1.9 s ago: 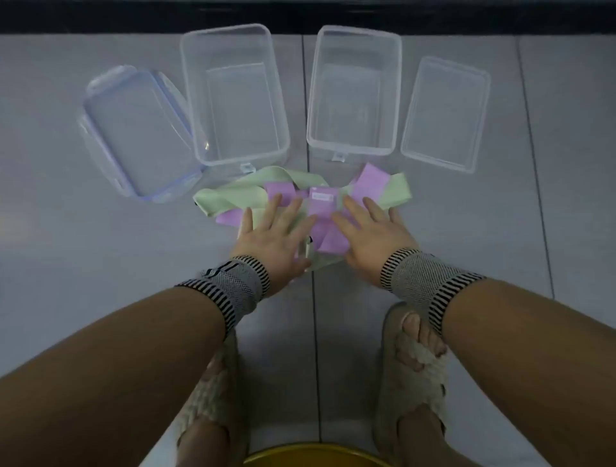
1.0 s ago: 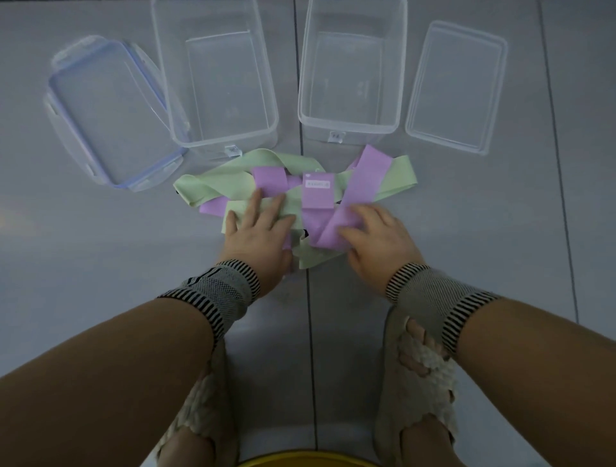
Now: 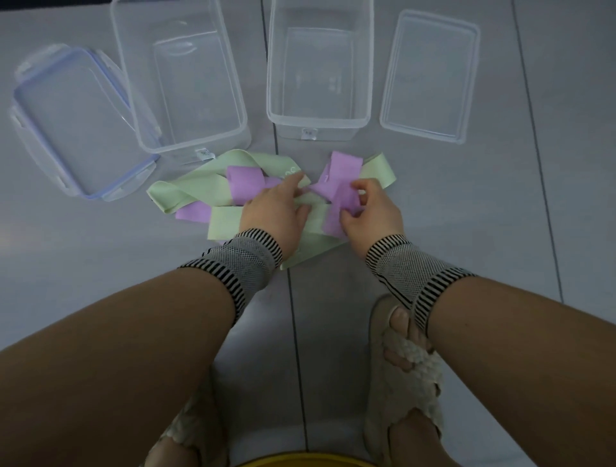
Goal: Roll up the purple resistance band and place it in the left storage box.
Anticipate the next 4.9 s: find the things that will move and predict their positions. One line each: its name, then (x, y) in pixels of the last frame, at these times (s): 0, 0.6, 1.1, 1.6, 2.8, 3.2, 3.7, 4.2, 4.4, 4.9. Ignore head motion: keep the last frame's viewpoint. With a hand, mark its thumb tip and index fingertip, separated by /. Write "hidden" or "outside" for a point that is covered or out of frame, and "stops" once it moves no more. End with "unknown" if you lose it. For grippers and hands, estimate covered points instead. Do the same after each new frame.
purple resistance band: (341, 193) (280, 191) (273, 215) (280, 206) (330, 193) (301, 201) (275, 193) (282, 188) (289, 186) (328, 183)
left hand: (306, 201)/(301, 169) (229, 150)/(228, 151) (253, 202)/(252, 199) (229, 172)/(232, 169) (251, 195)/(244, 173) (269, 210)/(265, 193) (252, 174)/(254, 178) (233, 170)/(223, 157) (269, 194)/(268, 184) (276, 192)/(279, 182)
right hand: (340, 208)/(347, 188) (333, 195)/(324, 183) (303, 183)/(310, 167) (339, 173)/(342, 187) (426, 175)/(424, 174) (336, 215)/(333, 193) (315, 209)/(328, 186) (319, 201)/(319, 171) (346, 197)/(348, 180) (394, 191)/(415, 173)

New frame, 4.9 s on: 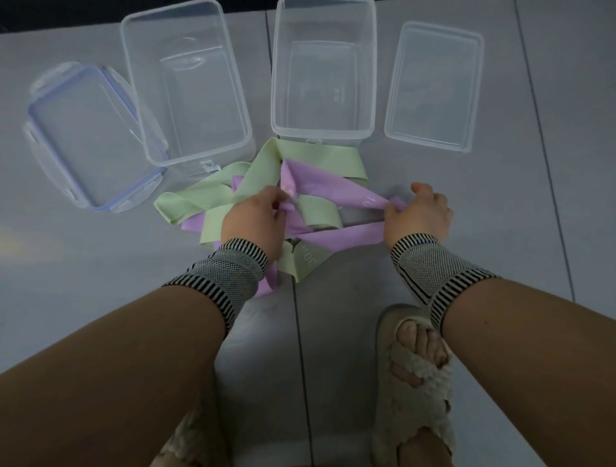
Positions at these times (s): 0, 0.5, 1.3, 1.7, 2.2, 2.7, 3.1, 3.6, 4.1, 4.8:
purple resistance band: (332, 195) (315, 186) (317, 193) (304, 179) (287, 178) hidden hidden hidden hidden hidden
left hand: (280, 203)/(284, 193) (240, 181)/(253, 179) (256, 198)/(247, 179) (228, 198)/(224, 180) (269, 161)/(263, 137) unknown
right hand: (399, 201)/(420, 183) (377, 184)/(377, 180) (373, 197)/(372, 194) (407, 177)/(399, 178) (300, 169)/(292, 147) unknown

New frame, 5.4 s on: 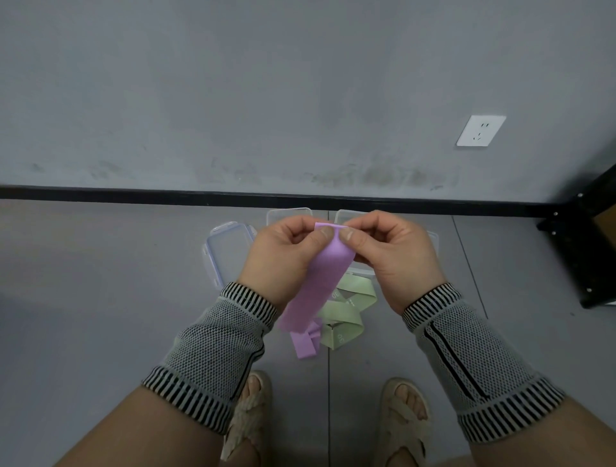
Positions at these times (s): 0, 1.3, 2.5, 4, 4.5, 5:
purple resistance band: (322, 270) (335, 277) (334, 272) (339, 264) (341, 268) (338, 269)
left hand: (328, 229)/(337, 230) (333, 245)/(341, 246) (341, 227)/(348, 239) (337, 237)/(341, 227) (335, 236)/(338, 222) (333, 233)/(333, 219)
right hand: (339, 233)/(341, 231) (347, 238)/(335, 237) (344, 231)/(342, 231) (342, 232)/(347, 228) (342, 234)/(349, 221) (345, 227)/(344, 226)

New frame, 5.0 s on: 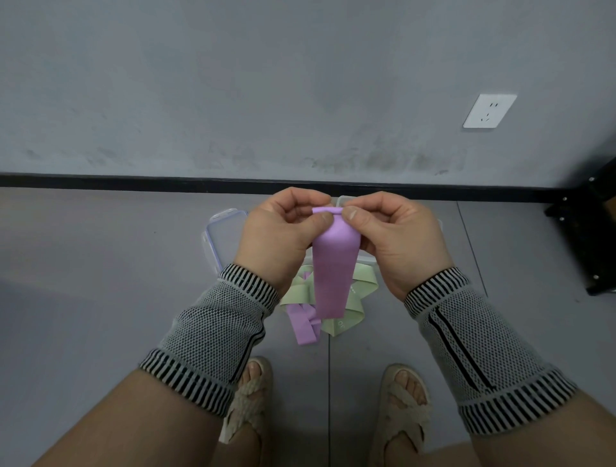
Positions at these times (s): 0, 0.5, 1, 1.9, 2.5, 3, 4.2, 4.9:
purple resistance band: (335, 255) (332, 249) (336, 257) (341, 255) (340, 252) (332, 247) (345, 235) (344, 238)
left hand: (330, 218)/(330, 203) (329, 217)/(328, 210) (325, 218)/(326, 210) (328, 214)/(329, 208) (324, 214)/(326, 206) (324, 217)/(327, 207) (334, 225)/(336, 218) (333, 221)/(335, 229)
right hand: (343, 212)/(342, 210) (342, 220)/(341, 209) (347, 216)/(350, 208) (347, 214)/(349, 207) (345, 216)/(346, 208) (341, 218)/(339, 212) (368, 195)/(365, 208) (364, 197)/(359, 210)

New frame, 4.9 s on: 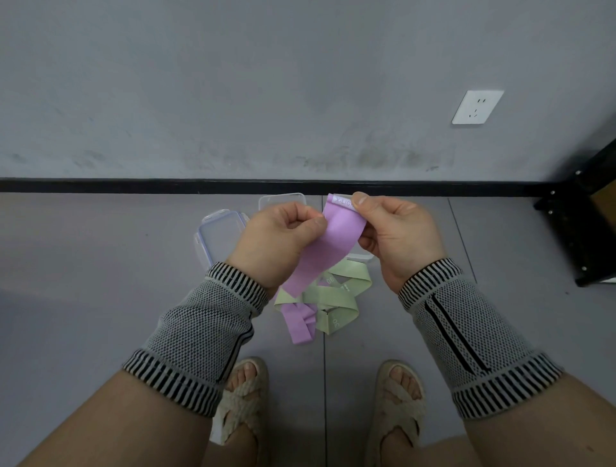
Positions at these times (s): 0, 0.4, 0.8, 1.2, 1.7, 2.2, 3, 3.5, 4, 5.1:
left hand: (321, 220)/(323, 228) (320, 220)/(321, 224) (315, 218)/(315, 221) (323, 218)/(325, 205) (313, 214)/(315, 205) (320, 213)/(322, 205) (324, 214)/(322, 199) (326, 221)/(336, 210) (319, 226)/(327, 223) (313, 219)/(319, 209)
right hand: (351, 195)/(347, 208) (346, 201)/(345, 206) (338, 211)/(340, 204) (334, 214)/(338, 207) (334, 214)/(333, 202) (338, 216)/(337, 204) (343, 207)/(345, 200) (348, 205)/(352, 198) (341, 220)/(345, 209) (339, 217)/(340, 208)

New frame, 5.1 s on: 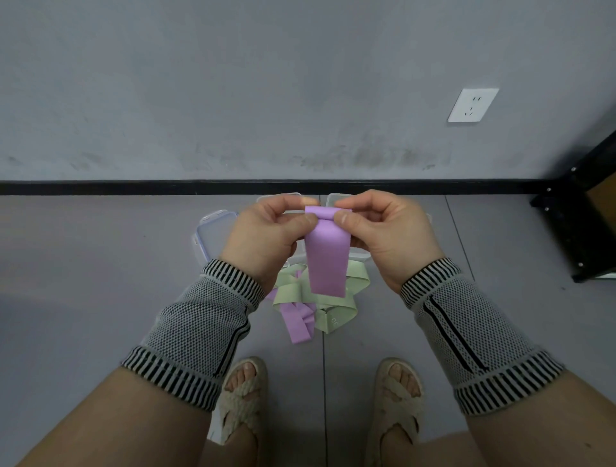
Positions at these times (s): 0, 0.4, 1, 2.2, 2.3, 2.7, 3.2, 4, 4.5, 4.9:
left hand: (310, 218)/(315, 208) (320, 228)/(323, 218) (307, 219)/(308, 238) (307, 217)/(306, 240) (306, 217)/(306, 241) (307, 212)/(306, 238) (317, 215)/(317, 239) (312, 221)/(307, 235) (303, 206)/(300, 229) (305, 207)/(303, 230)
right hand: (335, 216)/(336, 207) (329, 234)/(335, 226) (342, 227)/(336, 223) (339, 229)/(326, 224) (339, 230)/(327, 225) (335, 230)/(333, 225) (324, 239)/(338, 224) (334, 233)/(330, 216) (339, 232)/(327, 227) (335, 236)/(337, 230)

